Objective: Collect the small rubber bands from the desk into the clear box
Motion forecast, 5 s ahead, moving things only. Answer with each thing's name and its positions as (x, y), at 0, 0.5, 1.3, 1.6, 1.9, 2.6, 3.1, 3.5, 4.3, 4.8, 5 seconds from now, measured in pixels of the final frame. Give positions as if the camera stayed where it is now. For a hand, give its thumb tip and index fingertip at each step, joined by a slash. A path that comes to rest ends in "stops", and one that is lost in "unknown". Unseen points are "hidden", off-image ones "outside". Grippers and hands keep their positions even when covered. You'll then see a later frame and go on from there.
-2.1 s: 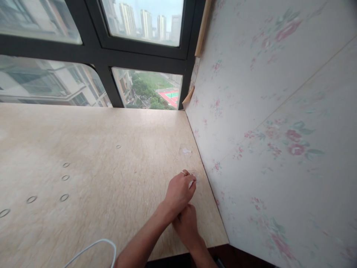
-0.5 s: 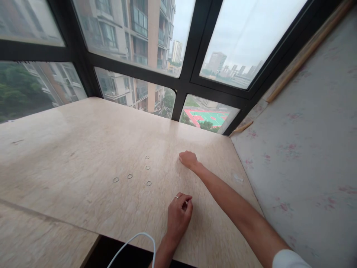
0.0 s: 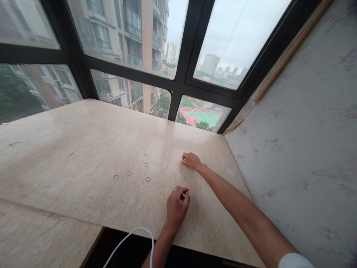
small rubber band: (182, 162) (189, 192) (199, 203) (202, 197) (205, 196) (218, 202) (239, 205) (238, 202) (254, 211) hidden hidden
right hand: (184, 160)/(183, 161) (191, 193)/(190, 192) (200, 201)/(202, 201) (207, 199)/(204, 193) (212, 195)/(208, 193) (226, 199)/(222, 198) (243, 205)/(240, 206) (243, 204)/(240, 206) (258, 212)/(253, 212) (250, 210)/(246, 203) (249, 211)/(245, 205)

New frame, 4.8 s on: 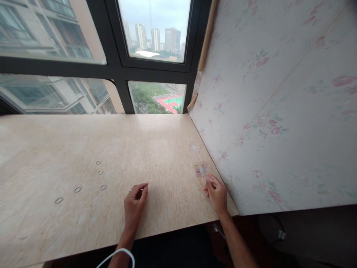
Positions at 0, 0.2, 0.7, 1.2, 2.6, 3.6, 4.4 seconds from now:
small dark rubber band: (103, 187) (103, 187) (103, 187) (104, 190) (143, 181) (203, 167) hidden
left hand: (147, 188)/(148, 185) (146, 188)/(149, 186) (105, 195)/(109, 192) (104, 192)/(105, 191) (141, 180)/(140, 178) (202, 167)/(204, 168) (147, 174)/(148, 172)
right hand: (206, 178)/(206, 173) (206, 180)/(206, 174) (203, 183)/(204, 178) (202, 184)/(203, 179) (202, 183)/(201, 179) (201, 182)/(198, 181) (196, 183)/(194, 182)

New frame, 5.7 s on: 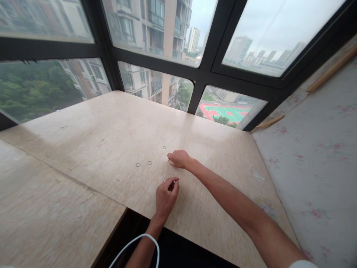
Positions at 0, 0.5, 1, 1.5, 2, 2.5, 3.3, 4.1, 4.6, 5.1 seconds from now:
small dark rubber band: (168, 158) (183, 166) (200, 176) (235, 202) (261, 222) (274, 227) (285, 214) hidden hidden hidden
left hand: (177, 182)/(179, 180) (178, 182)/(180, 181) (179, 181)/(179, 180) (179, 180)/(178, 178) (179, 179)/(177, 177) (178, 178)/(176, 176) (179, 178)/(177, 176) (148, 166)/(149, 164) (139, 164)/(135, 160) (136, 164)/(138, 166)
right hand: (171, 161)/(170, 160) (184, 166)/(183, 166) (204, 172)/(205, 169) (245, 202)/(238, 198) (272, 226)/(263, 219) (285, 229)/(272, 220) (291, 215)/(282, 208) (231, 208)/(224, 210) stops

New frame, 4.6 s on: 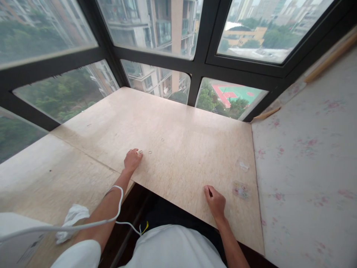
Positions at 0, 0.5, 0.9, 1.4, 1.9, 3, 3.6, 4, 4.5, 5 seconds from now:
small dark rubber band: (141, 152) (142, 153) (145, 160) (172, 166) (188, 180) (202, 191) (211, 192) (232, 193) (245, 197) hidden
left hand: (141, 153)/(139, 150) (140, 153)/(141, 155) (142, 155)/(141, 155) (170, 166)/(169, 167) (187, 179)/(185, 177) (201, 193)/(199, 191) (210, 193)/(212, 195) (200, 189)/(201, 190) (194, 190)/(193, 190) (160, 163)/(162, 162)
right hand: (207, 187)/(205, 189) (207, 187)/(206, 189) (207, 186)/(206, 189) (208, 186)/(206, 189) (212, 193)/(207, 193) (203, 197)/(201, 189) (216, 197)/(213, 191) (235, 196)/(233, 190) (246, 197)/(246, 191) (220, 200)/(217, 197)

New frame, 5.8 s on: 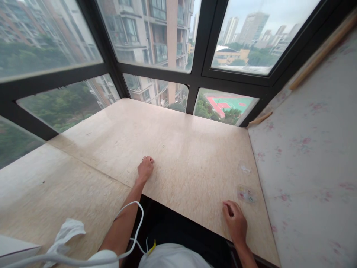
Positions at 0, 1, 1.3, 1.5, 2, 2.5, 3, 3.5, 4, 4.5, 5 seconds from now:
small dark rubber band: (152, 161) (183, 175) (187, 178) (190, 180) (193, 180) (210, 180) (253, 194) hidden hidden hidden hidden
left hand: (152, 160)/(153, 162) (185, 177)/(182, 171) (190, 180)/(186, 174) (193, 182)/(189, 175) (196, 181)/(191, 176) (213, 182)/(209, 178) (253, 196)/(255, 193) (253, 198)/(254, 191) (190, 178)/(191, 177) (175, 177)/(177, 177) (174, 178)/(177, 178)
right hand: (226, 205)/(224, 203) (227, 205)/(223, 203) (227, 205)/(223, 203) (227, 205)/(223, 202) (227, 205)/(223, 203) (228, 205)/(223, 202) (229, 207)/(224, 205) (228, 208)/(224, 208) (222, 196)/(217, 194) (169, 153)/(167, 149) (163, 149)/(163, 146)

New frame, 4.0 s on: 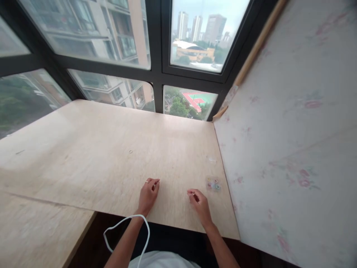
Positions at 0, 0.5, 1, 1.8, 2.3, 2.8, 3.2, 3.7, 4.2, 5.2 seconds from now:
small dark rubber band: (131, 151) (131, 151) (130, 152) (140, 162) (149, 158) (169, 169) (199, 185) (226, 187) hidden hidden
left hand: (159, 182)/(161, 181) (143, 186)/(147, 184) (142, 187)/(146, 186) (143, 187)/(147, 186) (143, 186)/(147, 185) (145, 186)/(148, 185) (147, 185)/(148, 183) (148, 184)/(149, 182) (152, 184)/(152, 184) (157, 186)/(158, 184)
right hand: (190, 193)/(186, 193) (135, 160)/(133, 156) (130, 156)/(131, 152) (141, 162)/(141, 162) (151, 163)/(147, 160) (169, 172)/(168, 168) (200, 189)/(199, 184) (226, 187)/(225, 184) (227, 187)/(226, 184) (203, 158)/(209, 147)

